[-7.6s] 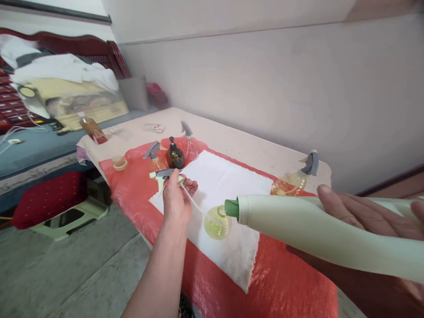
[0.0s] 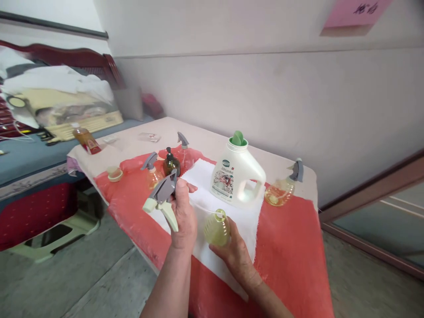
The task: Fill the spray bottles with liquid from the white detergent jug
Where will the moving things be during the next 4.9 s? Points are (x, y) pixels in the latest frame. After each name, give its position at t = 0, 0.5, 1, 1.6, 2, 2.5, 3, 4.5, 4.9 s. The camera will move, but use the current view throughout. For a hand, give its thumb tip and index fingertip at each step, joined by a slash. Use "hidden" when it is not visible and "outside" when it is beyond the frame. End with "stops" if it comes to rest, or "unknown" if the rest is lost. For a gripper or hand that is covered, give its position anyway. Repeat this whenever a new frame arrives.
ribbed yellow bottle: (217, 229) (235, 227) (243, 239) (235, 227) (232, 224) (229, 227) (233, 230) (313, 224) (306, 200)
grey and pale green spray head: (163, 195) (207, 188) (212, 188) (196, 190) (194, 190) (197, 189) (201, 188) (349, 205) (326, 186)
left hand: (180, 180)/(187, 188) (213, 184)/(222, 193) (220, 186)/(224, 195) (207, 183)/(210, 192) (205, 184)/(207, 193) (211, 183)/(212, 192) (214, 184)/(214, 193) (253, 209)/(245, 206) (250, 206)/(245, 210)
right hand: (213, 241)/(222, 214) (237, 243)/(249, 215) (260, 230)/(242, 227) (242, 253)/(251, 218) (245, 248)/(247, 215) (256, 229)/(233, 225) (261, 225)/(230, 225) (308, 223)/(322, 212) (304, 193)/(313, 190)

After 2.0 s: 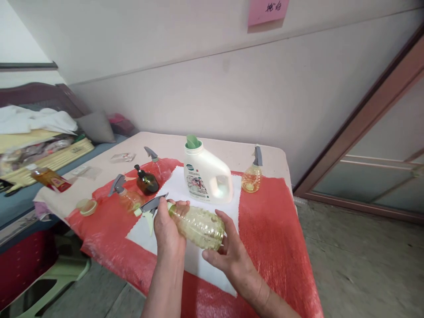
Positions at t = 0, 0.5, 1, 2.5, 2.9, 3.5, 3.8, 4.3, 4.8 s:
ribbed yellow bottle: (200, 227) (199, 231) (203, 233) (278, 203) (272, 181) stops
grey and pale green spray head: (151, 207) (153, 204) (157, 203) (295, 178) (282, 165) stops
smooth yellow bottle: (131, 201) (131, 201) (131, 201) (131, 201) (131, 201) (131, 201) (131, 201) (131, 201) (146, 209)
grey and orange spray head: (117, 185) (117, 185) (117, 185) (117, 185) (117, 185) (117, 185) (117, 185) (117, 185) (107, 193)
left hand: (166, 196)/(172, 204) (170, 194)/(176, 202) (173, 194)/(178, 202) (216, 207)/(212, 205) (212, 205)/(212, 209) (200, 206)/(202, 209) (178, 200)/(180, 203) (122, 201)/(113, 202) (129, 195)/(130, 195)
right hand: (206, 249)/(215, 213) (218, 226)/(206, 227) (225, 220)/(202, 228) (272, 203)/(282, 190) (268, 175)/(276, 171) (224, 242)/(227, 227) (219, 244)/(218, 237) (215, 248)/(213, 242) (207, 253)/(204, 255)

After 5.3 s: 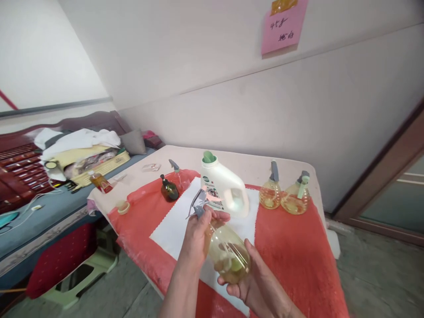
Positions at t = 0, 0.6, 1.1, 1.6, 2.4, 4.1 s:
smooth yellow bottle: (229, 254) (213, 242) (211, 243) (225, 234) (209, 243) (209, 243)
grey and orange spray head: (199, 203) (181, 206) (169, 209) (156, 207) (153, 212) (162, 207)
left hand: (210, 208)/(216, 215) (191, 208)/(196, 217) (176, 205)/(181, 213) (160, 205)/(164, 214) (163, 205)/(166, 213) (168, 202)/(171, 210)
right hand: (241, 238)/(221, 244) (235, 241)/(227, 229) (218, 264)/(225, 233) (223, 249)/(231, 224) (225, 245)/(229, 228) unknown

